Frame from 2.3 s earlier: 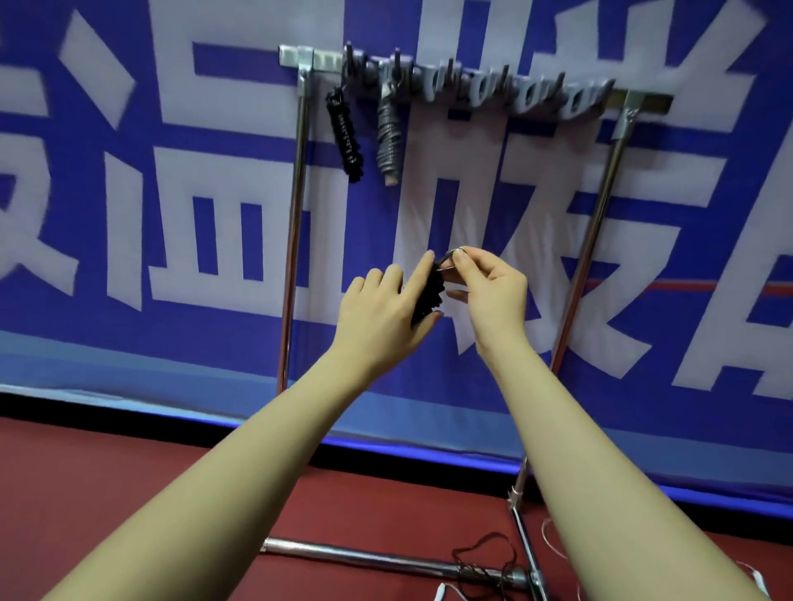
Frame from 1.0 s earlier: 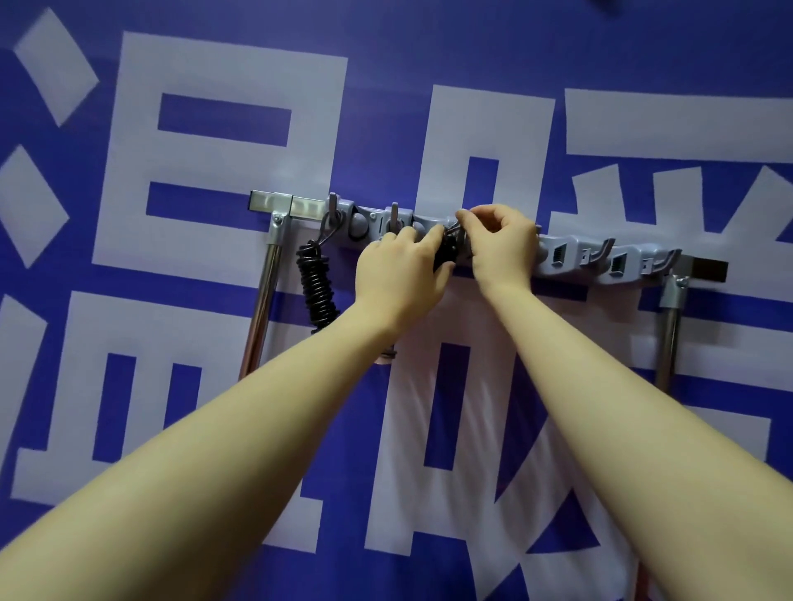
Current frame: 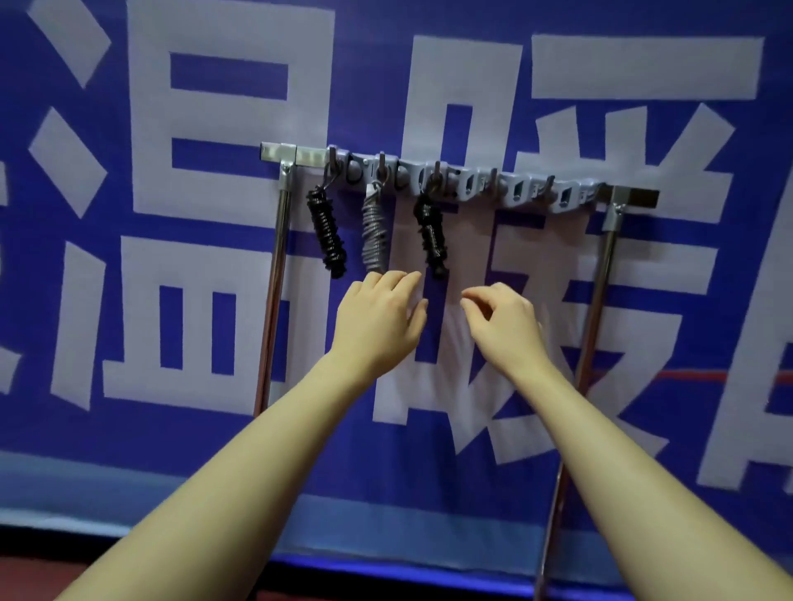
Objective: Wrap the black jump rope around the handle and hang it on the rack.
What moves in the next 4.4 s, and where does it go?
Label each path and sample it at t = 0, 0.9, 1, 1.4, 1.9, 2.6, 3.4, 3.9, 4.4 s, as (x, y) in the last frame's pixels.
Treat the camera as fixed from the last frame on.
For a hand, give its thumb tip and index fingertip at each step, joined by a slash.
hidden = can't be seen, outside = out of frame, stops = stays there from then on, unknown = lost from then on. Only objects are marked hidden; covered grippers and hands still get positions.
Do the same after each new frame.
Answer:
black jump rope with black handles: outside outside outside outside outside outside outside (445, 587) outside
left hand: (423, 305)/(412, 287) outside outside outside outside (398, 480)/(408, 484) (441, 586)/outside (408, 494)/(413, 489) (417, 527)/(445, 574)
right hand: (469, 301)/(461, 295) outside outside outside outside (450, 534)/(408, 587) (501, 504)/(486, 511) (442, 538)/(412, 577) (482, 507)/(486, 531)

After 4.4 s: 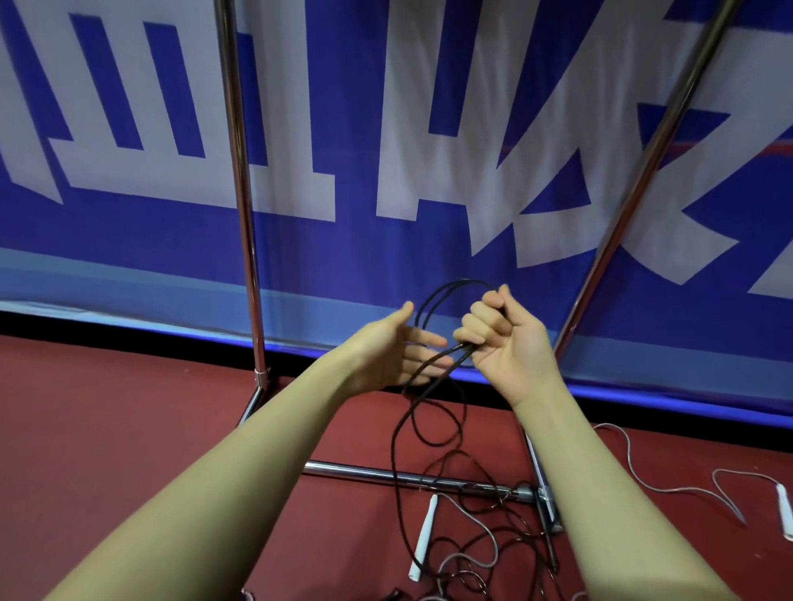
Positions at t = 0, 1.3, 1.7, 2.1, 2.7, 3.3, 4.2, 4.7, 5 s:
black jump rope with black handles: (452, 353) (474, 359) (464, 360) (442, 337) (479, 363) (463, 370) (460, 363) (461, 365) (434, 333)
left hand: (418, 308)/(447, 350) (425, 303)/(459, 346) (465, 350)/(478, 345) (419, 269)/(421, 260) (442, 338)/(473, 371) (451, 303)/(460, 302) (468, 343)/(474, 377) (487, 372)/(502, 374) (460, 321)/(469, 325)
right hand: (498, 282)/(499, 303) (510, 278)/(504, 289) (533, 295)/(523, 296) (464, 320)/(428, 358) (517, 283)/(512, 301) (492, 307)/(453, 321) (509, 284)/(494, 281) (551, 278)/(508, 281) (512, 288)/(464, 298)

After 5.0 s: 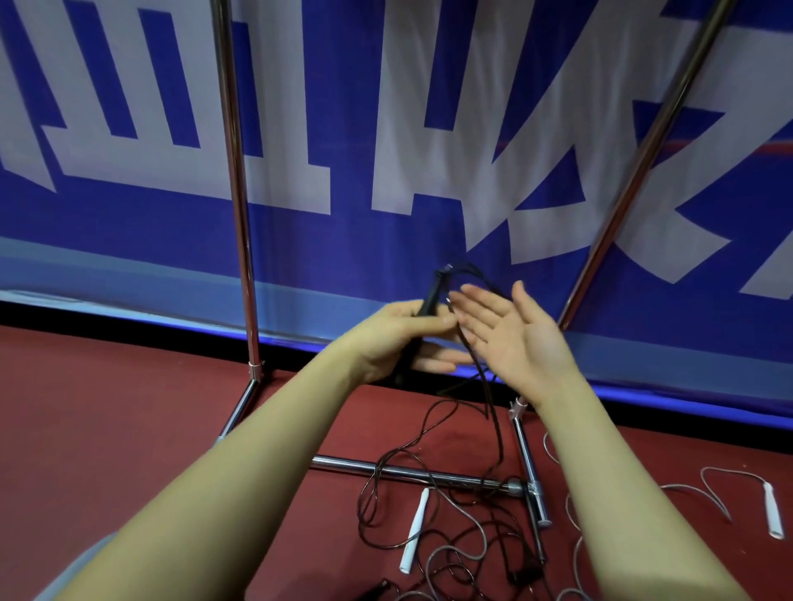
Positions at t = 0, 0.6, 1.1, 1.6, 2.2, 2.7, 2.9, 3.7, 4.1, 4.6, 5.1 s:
black jump rope with black handles: (424, 325) (392, 330) (410, 335) (386, 322) (413, 358) (396, 357) (394, 357) (414, 351) (416, 353) (433, 351) (434, 312)
left hand: (451, 314)/(459, 318) (416, 311)/(430, 327) (436, 322)/(441, 320) (400, 280)/(415, 288) (433, 338)/(441, 346) (430, 321)/(433, 339) (433, 321)/(439, 340) (445, 340)/(455, 352) (453, 349)/(458, 351) (460, 353)/(463, 350) (461, 307)/(436, 322)
right hand: (503, 283)/(455, 292) (478, 301)/(461, 305) (513, 294)/(475, 299) (452, 327)/(444, 321) (510, 306)/(508, 306) (465, 310)/(448, 311) (449, 317)/(432, 332) (466, 306)/(449, 295) (464, 311)/(453, 302) (475, 300)/(468, 294) (482, 296)/(469, 293)

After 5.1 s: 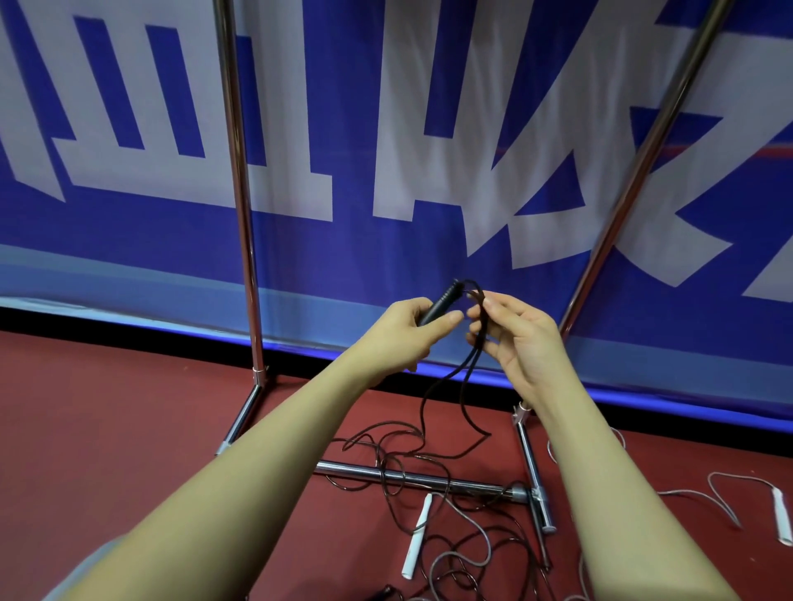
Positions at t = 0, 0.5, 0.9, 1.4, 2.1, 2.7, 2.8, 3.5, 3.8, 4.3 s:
black jump rope with black handles: (434, 317) (389, 304) (373, 301) (376, 288) (389, 294) (390, 298) (391, 300) (388, 297) (390, 296) (430, 305)
left hand: (460, 312)/(435, 327) (427, 266)/(397, 299) (385, 272)/(390, 286) (391, 246)/(389, 269) (389, 253)/(404, 274) (364, 253)/(402, 271) (366, 257)/(396, 271) (385, 241)/(381, 286) (383, 239)/(383, 284) (413, 274)/(379, 243)
right hand: (481, 301)/(468, 298) (434, 349)/(417, 356) (431, 339)/(421, 347) (432, 324)/(426, 311) (433, 320)/(438, 294) (434, 313)/(446, 290) (433, 315)/(443, 293) (424, 329)/(419, 313) (431, 317)/(428, 317) (464, 320)/(458, 327)

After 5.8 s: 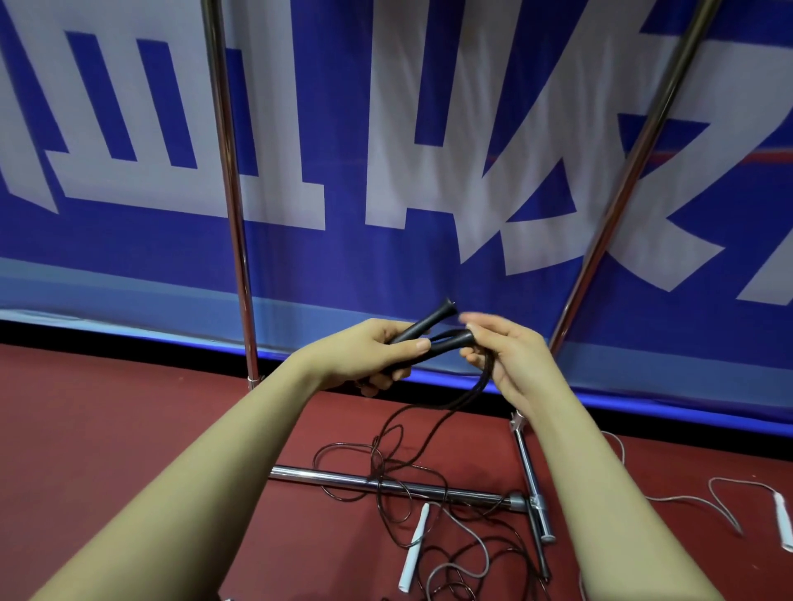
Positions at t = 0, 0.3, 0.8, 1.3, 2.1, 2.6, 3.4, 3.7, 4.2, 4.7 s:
black jump rope with black handles: (424, 340) (422, 339) (425, 334) (428, 336) (423, 336) (451, 351) (405, 320) (415, 348) (453, 360) (430, 310)
left hand: (429, 340)/(428, 348) (435, 350)/(430, 327) (431, 351)/(440, 319) (433, 354)/(443, 319) (426, 347)/(432, 323) (447, 367)/(463, 334) (410, 336)/(412, 313) (414, 368)/(421, 344) (443, 381)/(458, 354) (434, 326)/(433, 304)
right hand: (466, 325)/(457, 320) (458, 323)/(452, 307) (467, 314)/(463, 307) (467, 317)/(463, 310) (474, 318)/(472, 315) (476, 304)/(482, 323) (450, 340)/(436, 349) (459, 331)/(453, 351) (485, 305)/(485, 336) (451, 332)/(431, 347)

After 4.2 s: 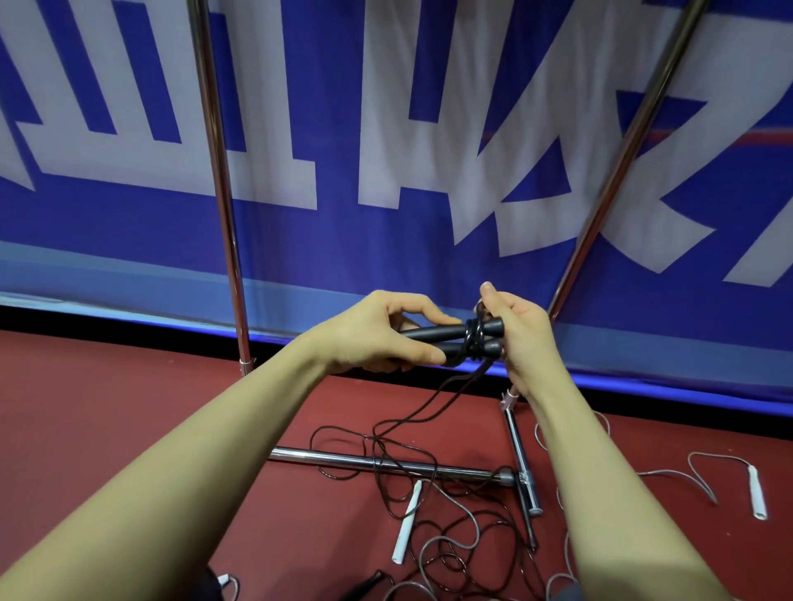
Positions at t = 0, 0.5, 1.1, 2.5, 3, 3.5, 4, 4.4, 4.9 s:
black jump rope with black handles: (449, 340) (425, 290) (400, 296) (430, 270) (403, 298) (416, 357) (456, 345) (435, 294) (404, 297)
left hand: (438, 360)/(454, 333) (430, 305)/(429, 283) (409, 312)/(405, 292) (435, 292)/(422, 272) (406, 313)/(399, 295) (405, 372)/(410, 350) (438, 365)/(442, 335) (421, 320)/(420, 292) (402, 317)/(395, 298)
right hand: (481, 285)/(480, 316) (446, 312)/(426, 327) (432, 318)/(416, 326) (453, 298)/(438, 324) (423, 337)/(418, 341) (437, 312)/(437, 343) (457, 299)/(465, 324) (445, 311)/(433, 337) (413, 349)/(409, 353)

